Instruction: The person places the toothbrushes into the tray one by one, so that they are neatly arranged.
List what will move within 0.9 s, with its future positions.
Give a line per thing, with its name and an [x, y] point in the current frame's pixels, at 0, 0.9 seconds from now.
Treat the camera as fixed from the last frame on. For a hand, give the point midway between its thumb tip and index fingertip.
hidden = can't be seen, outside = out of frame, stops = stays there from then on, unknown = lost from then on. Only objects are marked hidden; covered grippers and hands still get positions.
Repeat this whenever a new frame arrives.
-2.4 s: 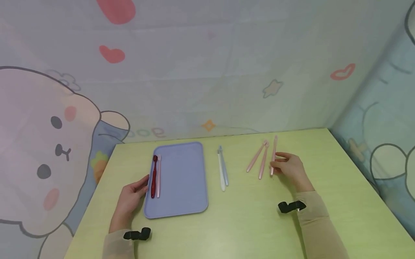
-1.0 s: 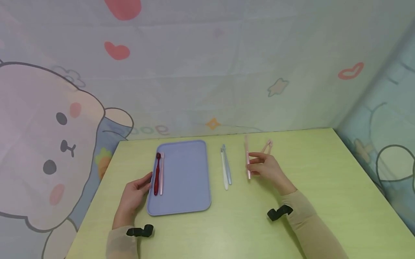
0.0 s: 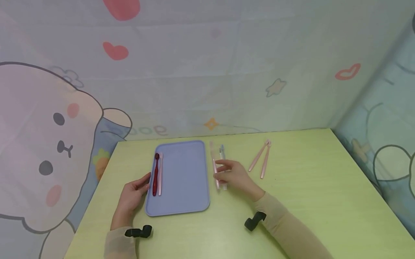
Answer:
pink toothbrush: [215, 166] [189, 174]
right hand: [213, 166] [188, 175]

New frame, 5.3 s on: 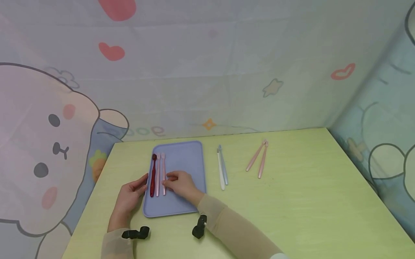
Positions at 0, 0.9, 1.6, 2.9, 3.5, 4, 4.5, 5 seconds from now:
right hand: [167, 176] [180, 171] [211, 160] [246, 150] [261, 154] [259, 158] stops

